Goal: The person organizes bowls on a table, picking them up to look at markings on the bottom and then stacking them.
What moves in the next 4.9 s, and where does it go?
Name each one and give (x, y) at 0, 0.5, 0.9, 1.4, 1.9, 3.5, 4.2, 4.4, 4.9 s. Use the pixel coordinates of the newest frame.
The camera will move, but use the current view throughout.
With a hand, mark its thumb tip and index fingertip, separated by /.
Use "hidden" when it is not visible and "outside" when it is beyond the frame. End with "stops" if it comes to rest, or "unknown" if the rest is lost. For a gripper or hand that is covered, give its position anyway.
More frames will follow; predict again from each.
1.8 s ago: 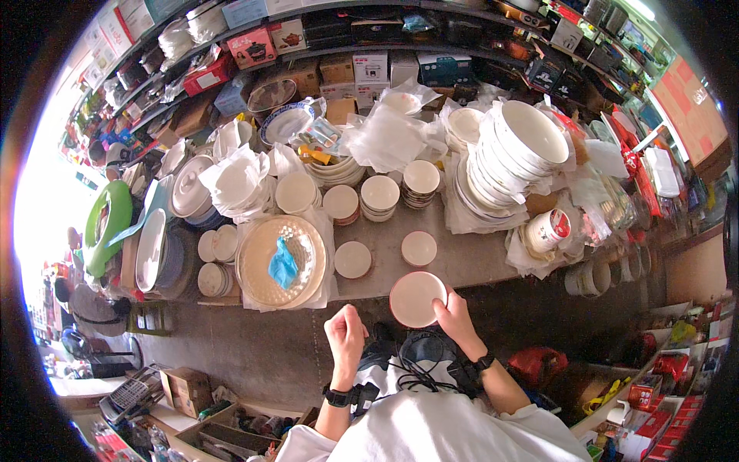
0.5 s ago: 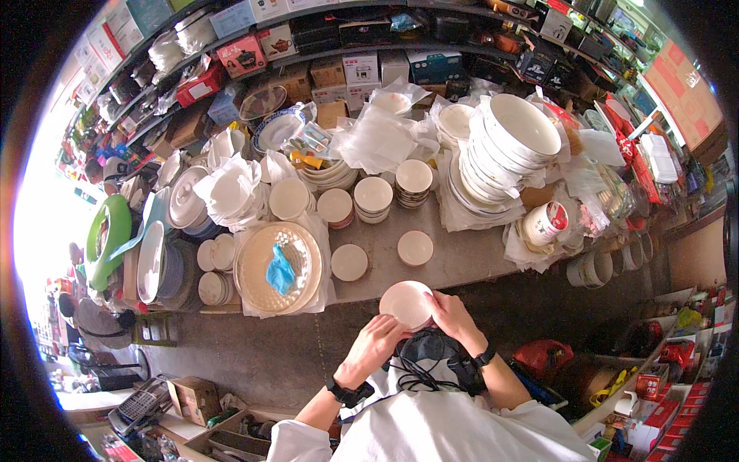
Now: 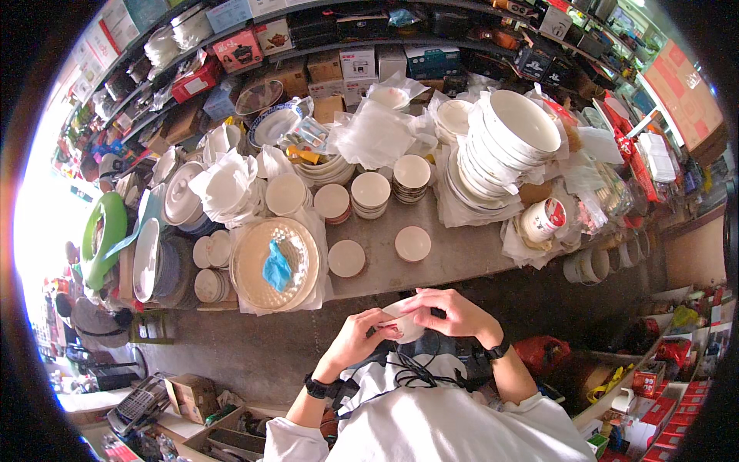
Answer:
white bowl with red rim and red character: (402, 321) (408, 326) (409, 332) (406, 314) (423, 226) hidden (413, 240) stops
bowl with pink floral pattern: (331, 201) (331, 201) (331, 201) (331, 201) (331, 201) (331, 201) (334, 199) (332, 199) (340, 227)
left hand: (397, 335)/(395, 326) (386, 332)/(391, 331) (394, 331)/(396, 329) (393, 315)/(387, 308) (367, 329)/(365, 327) (350, 351)/(349, 347) (350, 357)/(349, 352) (350, 357)/(349, 353) (356, 344)/(356, 338)
right hand: (418, 324)/(410, 315) (426, 318)/(425, 316) (433, 328)/(422, 322) (427, 309)/(418, 301) (426, 249)/(423, 244) (347, 221)/(341, 213) (342, 213)/(342, 212) (340, 207)/(343, 205) (363, 223)/(368, 222)

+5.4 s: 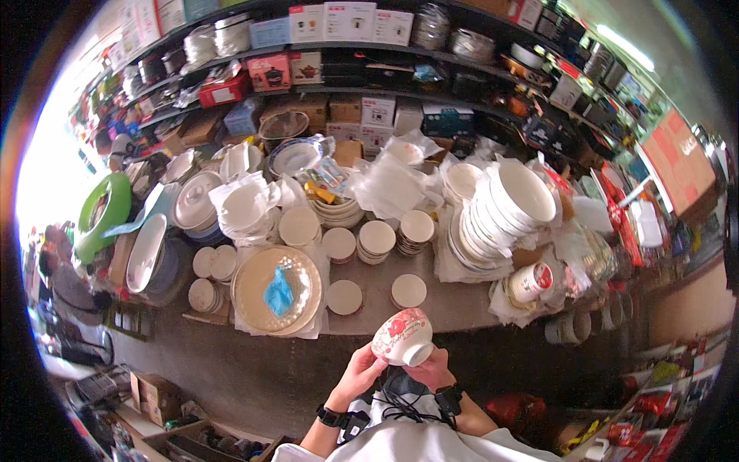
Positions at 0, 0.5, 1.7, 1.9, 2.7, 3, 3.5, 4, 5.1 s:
bowl with pink floral pattern: (403, 337) (430, 355) (411, 349) (407, 350) (403, 352) (404, 351) (354, 302) (347, 292) (347, 293)
left hand: (386, 359)/(391, 342) (408, 382)/(401, 368) (391, 361)/(387, 349) (390, 364)/(383, 349) (387, 363)/(379, 353) (386, 365)/(379, 362) (352, 323)/(349, 322) (346, 313)/(344, 311) (351, 320)/(343, 311)
right hand: (415, 354)/(406, 335) (443, 362)/(431, 329) (430, 342)/(399, 343) (426, 343)/(398, 344) (420, 345)/(394, 346) (418, 345)/(397, 346) (431, 346)/(424, 345) (437, 347)/(434, 347) (446, 339)/(444, 338)

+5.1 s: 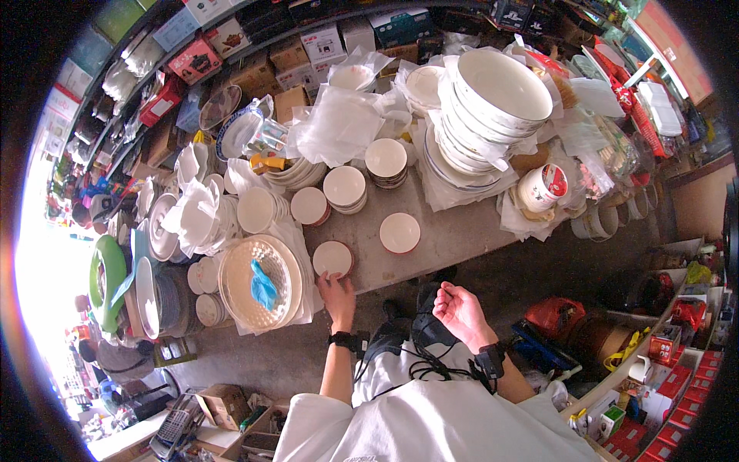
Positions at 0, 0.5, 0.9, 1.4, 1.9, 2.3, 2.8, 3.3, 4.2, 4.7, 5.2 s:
white bowl with orange and yellow flowers: (308, 206) (308, 206) (308, 206) (308, 206) (308, 206) (308, 206) (310, 207) (302, 204) (306, 329) (370, 324) (410, 321)
left hand: (350, 282)/(339, 276) (354, 262)/(333, 242) (356, 262)/(336, 241) (375, 275)/(354, 249) (309, 342)/(308, 332) (301, 387)/(302, 383) (309, 381)/(311, 375) (306, 377)/(309, 372) (316, 342)/(300, 321) (351, 330)/(359, 327) (398, 317)/(407, 312)
right hand: (451, 286)/(448, 286) (456, 287)/(452, 288) (455, 290)/(449, 289) (425, 285)/(419, 283) (332, 234)/(327, 225) (327, 226)/(324, 220) (332, 228)/(327, 225) (324, 210)/(318, 204) (347, 306)/(323, 296) (389, 304)/(367, 305) (427, 310)/(402, 289)

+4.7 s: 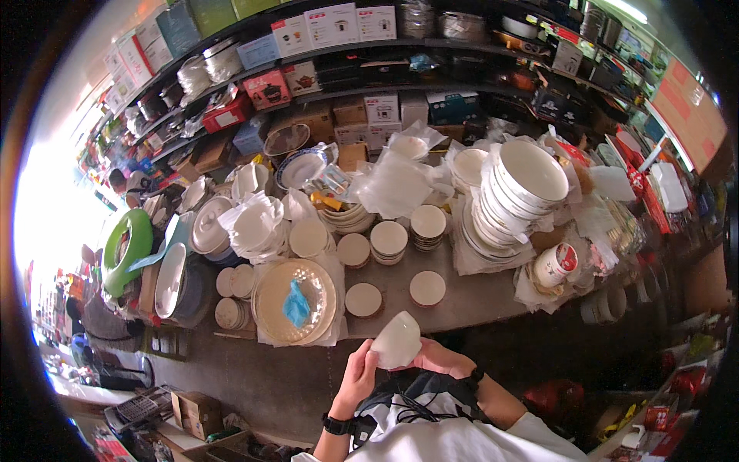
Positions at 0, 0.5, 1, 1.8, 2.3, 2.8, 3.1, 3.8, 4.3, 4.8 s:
white bowl with orange and yellow flowers: (396, 342) (435, 343) (424, 339) (435, 342) (438, 341) (436, 347) (437, 351) (443, 343) (470, 332) (465, 306)
left hand: (376, 349)/(381, 350) (418, 343)/(425, 343) (415, 356)/(416, 346) (412, 365)/(413, 354) (419, 372)/(426, 362) (422, 379)/(441, 368) (434, 388)/(455, 370) outside (323, 357)/(323, 353) (378, 353)/(395, 341)
right hand: (409, 338)/(388, 338) (442, 344)/(421, 328) (441, 335)/(409, 337) (428, 366)/(439, 325) (442, 373)/(442, 334) (450, 349)/(441, 347) (445, 358)/(441, 358) (463, 347)/(463, 348) (477, 343)/(484, 337) (473, 309)/(478, 302)

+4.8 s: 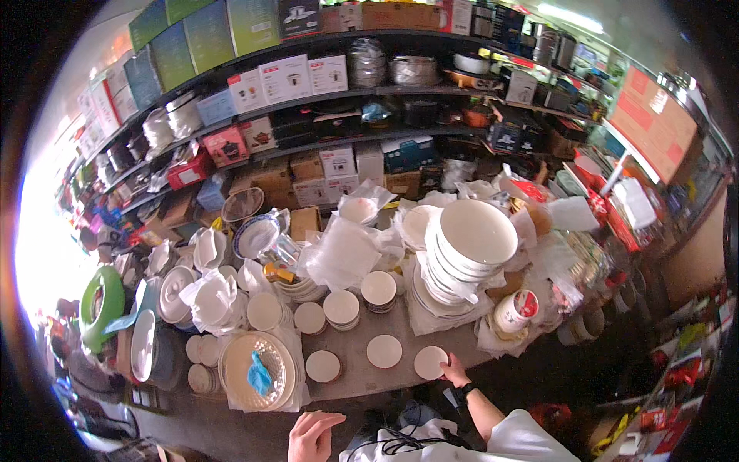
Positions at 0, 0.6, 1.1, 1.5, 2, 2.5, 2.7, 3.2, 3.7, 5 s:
white bowl with orange and yellow flowers: (431, 363) (423, 345) stops
white bowl with red printed emblem: (309, 318) (309, 318) (309, 318) (309, 318) (309, 318) (314, 316) (307, 314) (293, 304) (291, 345) (369, 389)
left hand: (329, 425)/(344, 416) (405, 393)/(413, 377) (426, 377)/(435, 363) (369, 393)/(379, 377) (280, 404)/(284, 389) (259, 402)/(262, 390) (255, 395)/(260, 384) (263, 385)/(270, 378) (295, 376)/(295, 355) (359, 399)/(368, 399)
right hand: (444, 361)/(449, 353) (434, 353)/(434, 352) (460, 357)/(464, 361) (417, 347)/(415, 353) (329, 338)/(324, 326) (332, 333)/(332, 330) (327, 326)/(326, 324) (330, 319)/(332, 320) (344, 366)/(336, 360) (380, 400)/(373, 392)

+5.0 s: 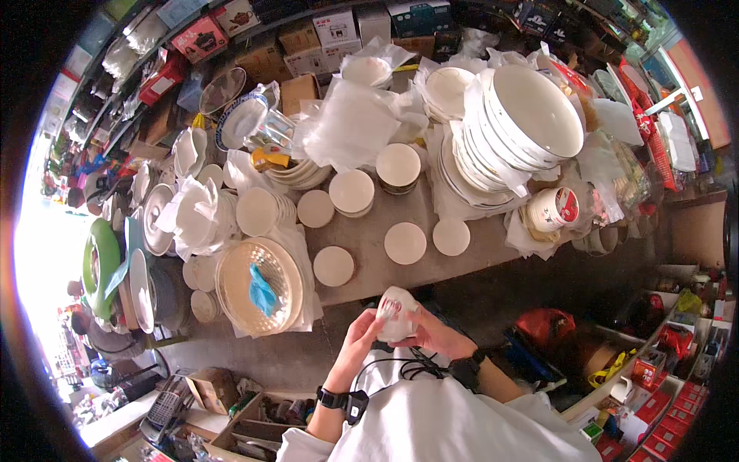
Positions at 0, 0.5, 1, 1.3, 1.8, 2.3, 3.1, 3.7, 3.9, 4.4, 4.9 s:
white bowl with red printed emblem: (396, 315) (459, 308) (501, 305) (521, 308) (519, 308) (503, 313) (502, 319) (499, 312) (502, 312) (508, 309) (512, 306)
left hand: (380, 318)/(389, 314) (435, 309)/(437, 302) (472, 312)/(468, 307) (487, 326)/(482, 316) (488, 337)/(487, 322) (482, 340)/(482, 327) (486, 332)/(485, 318) (345, 282)/(337, 272) (344, 275)/(339, 270) (335, 274)/(330, 270) (334, 268)/(334, 264)
right hand: (405, 318)/(394, 303) (459, 308)/(443, 305) (493, 309)/(475, 299) (504, 326)/(492, 293) (496, 331)/(487, 284) (486, 335)/(476, 285) (480, 317)/(469, 294) (500, 303)/(479, 288) (504, 306)/(482, 288) (510, 306)/(485, 286) (514, 302)/(488, 284)

